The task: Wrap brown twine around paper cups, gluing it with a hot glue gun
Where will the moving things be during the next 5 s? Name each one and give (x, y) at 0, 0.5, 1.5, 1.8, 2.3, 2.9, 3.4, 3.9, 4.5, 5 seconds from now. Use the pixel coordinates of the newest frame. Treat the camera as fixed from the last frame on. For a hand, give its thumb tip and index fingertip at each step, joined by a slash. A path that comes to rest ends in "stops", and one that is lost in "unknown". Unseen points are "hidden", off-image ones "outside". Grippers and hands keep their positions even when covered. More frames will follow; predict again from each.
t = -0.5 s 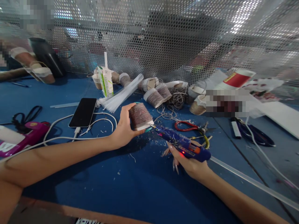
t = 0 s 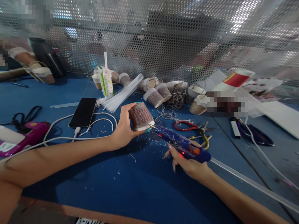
twine-wrapped paper cup: (141, 117) (141, 117) (140, 116) (141, 117) (136, 110) (128, 104) (127, 103) (130, 106) (136, 113) (147, 123)
blue hot glue gun: (184, 144) (184, 144) (186, 137) (187, 135) (180, 132) (177, 137) stops
loose strand of brown twine: (159, 116) (159, 116) (159, 116) (159, 116) (159, 116) (145, 121) (145, 110) (148, 107) (163, 114) (166, 118)
left hand: (146, 128)/(135, 104) (146, 128)/(134, 104) (145, 128)/(134, 105) (145, 128)/(136, 107) (143, 125)/(124, 100) (134, 113)/(116, 97) (131, 110)/(115, 96) (134, 115)/(118, 96) (139, 128)/(123, 100) (146, 140)/(139, 107)
right hand: (165, 145)/(167, 153) (165, 143)/(175, 156) unknown

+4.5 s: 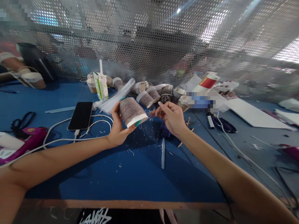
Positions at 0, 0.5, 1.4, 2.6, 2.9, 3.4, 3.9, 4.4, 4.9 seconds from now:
twine-wrapped paper cup: (133, 113) (142, 120) (146, 130) stops
loose strand of brown twine: (154, 112) (157, 115) (160, 118) (157, 120) (157, 121) (156, 122) (155, 123) (152, 123) (153, 125)
left hand: (135, 125)/(120, 102) (142, 134)/(135, 107) (147, 142)/(144, 117) (145, 139)/(146, 118) (146, 142)/(149, 121) (145, 138)/(144, 119) (145, 139)/(144, 122) (146, 141)/(146, 126) (144, 143)/(146, 127)
right hand: (158, 101)/(163, 111) (161, 117)/(162, 114) (163, 117)/(164, 115) (161, 124)/(155, 118) (160, 125)/(154, 120) (161, 126)/(155, 120) (159, 124)/(157, 129) (154, 126)/(154, 115) (155, 127)/(153, 116)

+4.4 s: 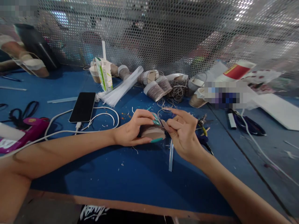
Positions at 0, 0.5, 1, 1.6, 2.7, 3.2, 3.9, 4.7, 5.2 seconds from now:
left hand: (153, 141)/(155, 124) (151, 143)/(155, 126) (152, 144)/(161, 128) (153, 143)/(162, 129) (152, 145)/(160, 129) (152, 143)/(164, 129) (150, 143)/(160, 130) (149, 141)/(160, 129) (151, 140)/(155, 108)
right hand: (164, 124)/(165, 111) (166, 125)/(165, 113) (165, 124)/(160, 113) (163, 124)/(159, 114) (167, 124)/(166, 114) (166, 126)/(163, 116) (182, 139)/(175, 134) (179, 141)/(172, 136) unknown

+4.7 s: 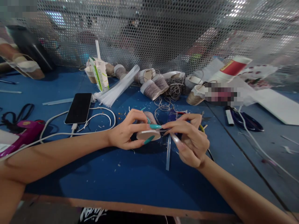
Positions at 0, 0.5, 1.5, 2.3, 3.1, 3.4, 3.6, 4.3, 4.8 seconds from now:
twine-wrapped paper cup: (149, 129) (148, 125) (140, 114) (143, 115) (128, 96) (133, 100) (138, 105) (143, 110) (144, 111)
blue hot glue gun: (174, 125) (174, 125) (174, 125) (174, 125) (174, 125) (174, 125) (180, 128) (195, 116) (202, 125)
left hand: (145, 140)/(154, 128) (148, 140)/(151, 107) (144, 125)/(140, 101) (142, 131)/(138, 102) (134, 112)/(115, 86) (135, 117)/(115, 87) (138, 122)/(124, 91) (140, 123)/(134, 97) (142, 123)/(138, 95)

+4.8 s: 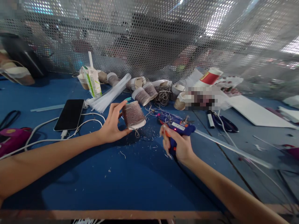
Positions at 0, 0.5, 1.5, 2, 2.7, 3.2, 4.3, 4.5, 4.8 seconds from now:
twine-wrapped paper cup: (134, 116) (133, 116) (137, 120) (137, 123) (134, 115) (133, 117) (134, 115) stops
blue hot glue gun: (178, 126) (174, 116) (178, 127) (172, 130) (164, 143) (158, 145) (163, 146) (164, 144) (167, 142)
left hand: (132, 127)/(128, 101) (133, 128)/(128, 102) (131, 129)/(135, 104) (132, 131)/(137, 109) (133, 127)/(130, 101) (133, 127)/(131, 103) (133, 125)/(129, 102) stops
right hand: (163, 126)/(163, 133) (162, 119)/(166, 124) (164, 128)/(169, 129) (160, 134)/(162, 134) (157, 142)/(160, 147) (154, 145)/(161, 150) (159, 143)/(169, 149) (159, 141)/(170, 148) (161, 140)/(172, 147)

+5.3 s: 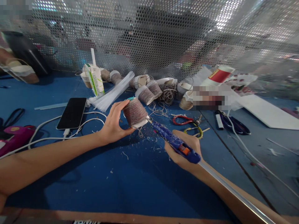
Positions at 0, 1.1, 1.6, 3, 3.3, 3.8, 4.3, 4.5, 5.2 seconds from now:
blue hot glue gun: (175, 142) (177, 132) (183, 129) (185, 128) (186, 132) (179, 142) (174, 143) (176, 142) (180, 139)
right hand: (167, 140)/(178, 149) (168, 131)/(174, 139) (167, 128)/(172, 133) (165, 127)/(174, 138) (167, 130)/(174, 147) (161, 141)/(167, 150) (157, 142)/(165, 150) (158, 141)/(166, 149) (163, 136)/(171, 146)

